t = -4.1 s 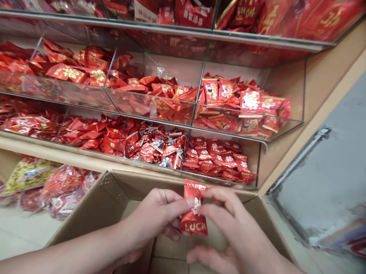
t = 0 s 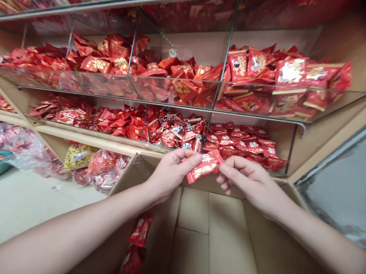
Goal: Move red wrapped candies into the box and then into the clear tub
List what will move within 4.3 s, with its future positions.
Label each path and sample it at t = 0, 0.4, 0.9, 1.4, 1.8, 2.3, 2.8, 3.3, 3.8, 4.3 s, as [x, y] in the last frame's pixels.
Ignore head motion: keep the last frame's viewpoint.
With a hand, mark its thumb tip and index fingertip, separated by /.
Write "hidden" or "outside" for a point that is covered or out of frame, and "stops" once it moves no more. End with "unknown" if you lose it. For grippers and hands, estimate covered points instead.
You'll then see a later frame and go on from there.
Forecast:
red wrapped candy: [205, 165] [209, 159] [214, 173] [209, 161] [213, 163] [219, 175] [210, 193] [213, 188] [208, 170] [222, 175]
left hand: [204, 156]/[201, 161] [210, 164]/[203, 189] [212, 182]/[207, 190] [205, 160]/[198, 153] [208, 163]/[204, 182] [214, 175]/[207, 189] [208, 171]/[207, 189] [211, 166]/[207, 181] [214, 169]/[211, 168] [212, 166]/[211, 165]
right hand: [219, 168]/[223, 178] [230, 163]/[231, 174] [227, 177]/[226, 170] [221, 180]/[227, 171] [223, 176]/[221, 186] [228, 193]/[223, 201] [223, 191]/[240, 210] [230, 195]/[237, 216] [223, 185]/[221, 175] [242, 189]/[236, 187]

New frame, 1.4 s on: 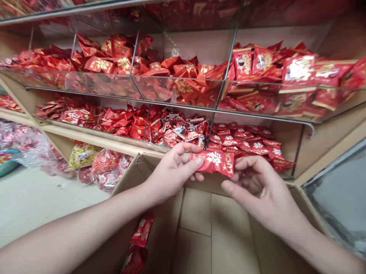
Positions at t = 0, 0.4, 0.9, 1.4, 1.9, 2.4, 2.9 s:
red wrapped candy: [213, 161] [216, 164] [224, 176] [213, 194] [217, 189] [212, 171] [226, 176]
left hand: [209, 160]/[201, 153] [212, 163]/[207, 182] [218, 176]/[210, 190] [212, 171]/[210, 190] [215, 166]/[211, 182] [218, 169]/[215, 168] [216, 166]/[214, 165]
right hand: [225, 181]/[231, 171] [227, 177]/[225, 187] [233, 195]/[227, 203] [228, 192]/[245, 212] [235, 197]/[242, 218] [227, 186]/[225, 176] [247, 190]/[240, 188]

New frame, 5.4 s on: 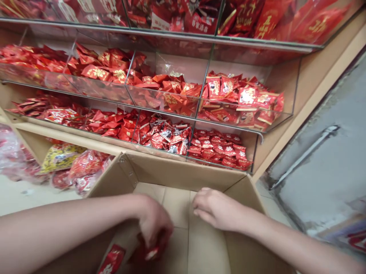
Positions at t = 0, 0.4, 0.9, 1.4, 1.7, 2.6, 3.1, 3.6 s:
red wrapped candy: [154, 248] [194, 199] [200, 189] [203, 192] [211, 182] [190, 189] [190, 186] [189, 183]
red wrapped candy: [143, 250] [173, 191] [171, 240] stops
left hand: [159, 243]/[169, 240] [187, 193]/[186, 183] [197, 188]/[191, 198] [195, 179]/[186, 191] [196, 176]/[191, 189] [198, 183]/[193, 193] [200, 180]/[196, 182] [198, 178]/[194, 182]
right hand: [197, 211]/[197, 212] [187, 192]/[186, 186] [202, 175]/[198, 182] [216, 177]/[221, 197] [222, 175]/[223, 194] [193, 195]/[198, 202] [196, 190]/[197, 201] [196, 196]/[196, 187]

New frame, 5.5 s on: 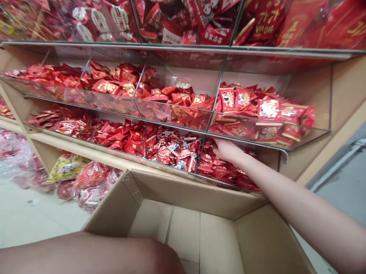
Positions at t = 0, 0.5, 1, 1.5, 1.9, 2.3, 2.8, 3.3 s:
red wrapped candy: hidden hidden hidden [200, 231] [216, 198] [219, 203] [217, 212] [223, 175]
right hand: [214, 147]/[209, 139] [198, 244]/[192, 241] [204, 239]/[204, 245] [215, 218]/[225, 238] [224, 207]/[226, 223] [230, 216]/[234, 238] [224, 214]/[224, 239] [239, 191]/[231, 184]

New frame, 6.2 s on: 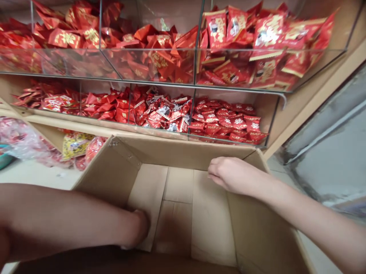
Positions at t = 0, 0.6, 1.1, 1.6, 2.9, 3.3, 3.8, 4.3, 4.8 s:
red wrapped candy: hidden hidden [188, 168] [186, 134] [183, 139] [185, 142] [184, 133] [191, 139] [194, 131]
right hand: [213, 175]/[216, 181] [215, 182]/[217, 186] [207, 159]/[199, 167] [197, 131]/[199, 139] [211, 149]/[202, 156] [209, 156]/[198, 153] [208, 144]/[208, 133] [202, 141]/[206, 160] [212, 136]/[224, 164]

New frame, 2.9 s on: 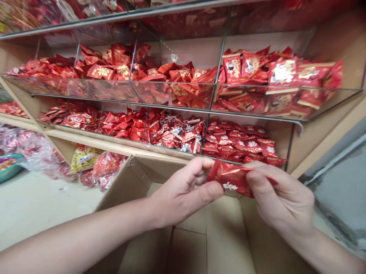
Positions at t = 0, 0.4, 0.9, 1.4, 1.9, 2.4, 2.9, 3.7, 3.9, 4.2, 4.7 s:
red wrapped candy: [233, 179] [225, 176] [220, 164] [227, 171] [236, 171] [226, 168] [238, 173] [236, 179] [234, 176] [229, 185] [211, 185]
left hand: [222, 181]/[226, 183] [217, 178]/[208, 163] [215, 170]/[206, 182] [223, 182]/[220, 198] [229, 180]/[222, 204] [220, 176]/[224, 196] [230, 182]/[223, 206] [230, 186]/[219, 212] [221, 185]/[218, 197] [228, 193]/[229, 188] [223, 182]/[224, 181]
right hand: [244, 179]/[236, 187] [240, 186]/[231, 184] [238, 172]/[236, 160] [232, 170]/[235, 189] [247, 167]/[262, 199] [236, 161]/[238, 182] [249, 168]/[257, 197] [248, 173]/[255, 200] [243, 174]/[242, 189] [224, 184]/[223, 187] [217, 195]/[220, 183]

